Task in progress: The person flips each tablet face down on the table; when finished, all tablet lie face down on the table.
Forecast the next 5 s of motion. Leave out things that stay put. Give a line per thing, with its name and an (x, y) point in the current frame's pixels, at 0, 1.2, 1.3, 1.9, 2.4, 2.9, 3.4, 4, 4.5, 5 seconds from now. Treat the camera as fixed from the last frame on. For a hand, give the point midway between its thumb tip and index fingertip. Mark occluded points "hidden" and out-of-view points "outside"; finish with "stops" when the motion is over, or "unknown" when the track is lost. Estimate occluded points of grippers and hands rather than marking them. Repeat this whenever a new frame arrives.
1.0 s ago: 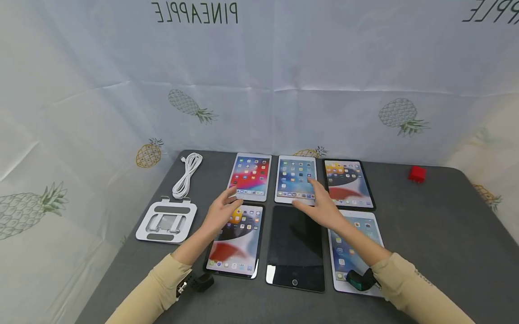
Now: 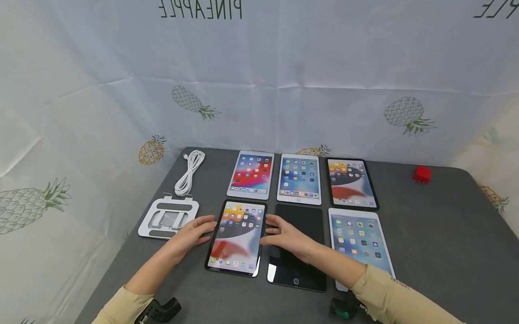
silver tablet with black bezel: (237, 237) (236, 236) (236, 236) (239, 230) (249, 228) (254, 227) (258, 227) (264, 227) (253, 230) (244, 232)
left hand: (213, 223) (216, 224) (215, 223) (223, 214) (244, 212) (253, 213) (264, 234) (268, 249) (265, 256) (262, 264)
right hand: (263, 230) (261, 234) (259, 233) (256, 231) (259, 227) (254, 186) (257, 186) (262, 187) (262, 193) (265, 202)

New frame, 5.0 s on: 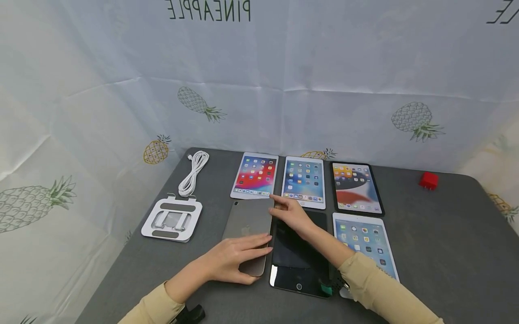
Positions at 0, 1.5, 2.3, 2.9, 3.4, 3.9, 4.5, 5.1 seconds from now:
left hand: (265, 268) (262, 271) (262, 271) (269, 250) (279, 237) (277, 237) (276, 234) (278, 230)
right hand: (268, 204) (269, 210) (269, 210) (274, 205) (311, 215) (327, 234) (327, 234) (316, 235)

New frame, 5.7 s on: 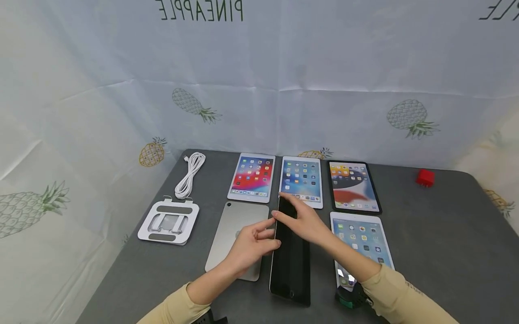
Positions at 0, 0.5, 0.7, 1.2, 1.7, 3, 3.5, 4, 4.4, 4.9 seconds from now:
dark gray tablet with black screen: (290, 248) (285, 248) (287, 249) (293, 249) (299, 249) (306, 249) (302, 250) stops
left hand: (278, 232) (286, 230) (289, 230) (298, 270) (305, 281) (333, 287) (335, 289) (334, 294) (332, 297) (331, 298)
right hand: (276, 204) (280, 200) (282, 200) (290, 201) (295, 202) (318, 202) (319, 207) (318, 212) (319, 219) (318, 219)

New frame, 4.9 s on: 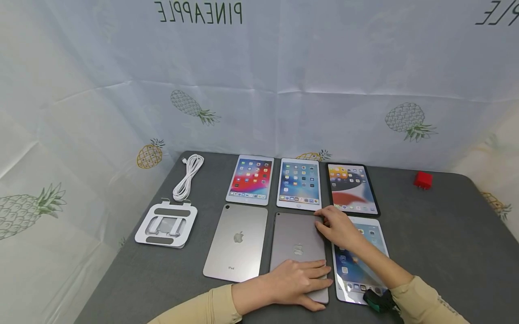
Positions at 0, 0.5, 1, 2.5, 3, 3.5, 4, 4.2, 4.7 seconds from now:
gold tablet with white bezel: (362, 258) (362, 258) (362, 258) (365, 259) (365, 260) (365, 258) (351, 254) (345, 252) (342, 252)
left hand: (330, 301) (330, 301) (330, 300) (342, 262) (338, 257) (336, 255) (339, 249) (336, 249) (342, 249)
right hand: (317, 222) (318, 222) (319, 222) (384, 238) (388, 240) (387, 241) (369, 242) (361, 243) (353, 243)

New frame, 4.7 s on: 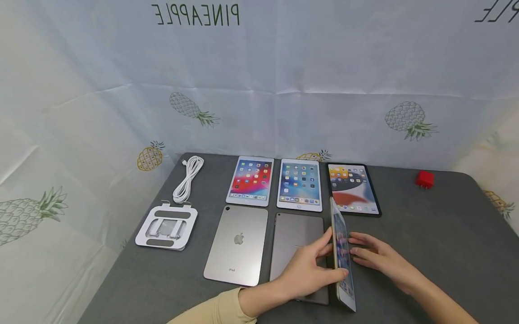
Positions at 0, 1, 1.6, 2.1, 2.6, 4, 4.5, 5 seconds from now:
gold tablet with white bezel: (342, 253) (356, 252) (358, 252) (361, 253) (365, 257) (371, 261) (370, 264) (369, 266)
left hand: (342, 250) (373, 274) (378, 293) (386, 296) (362, 293) (359, 296) (359, 299) (357, 300)
right hand: (353, 244) (359, 208) (347, 203) (361, 201) (369, 204) (383, 211) (386, 218) (384, 223)

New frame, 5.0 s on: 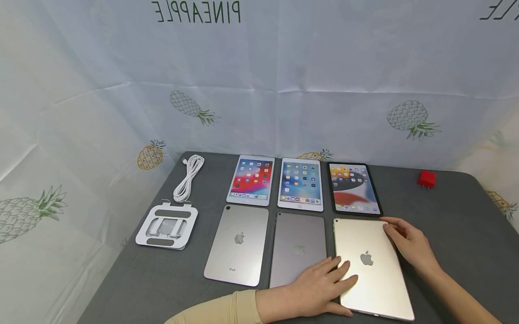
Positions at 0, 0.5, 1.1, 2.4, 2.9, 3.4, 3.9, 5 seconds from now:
white tablet with red and blue wallpaper: (251, 180) (251, 180) (251, 180) (251, 180) (251, 180) (251, 180) (251, 180) (263, 170)
left hand: (359, 301) (358, 302) (358, 302) (299, 218) (245, 189) (228, 191) (226, 189) (252, 175)
right hand: (386, 224) (385, 228) (385, 230) (324, 200) (281, 194) (267, 198) stops

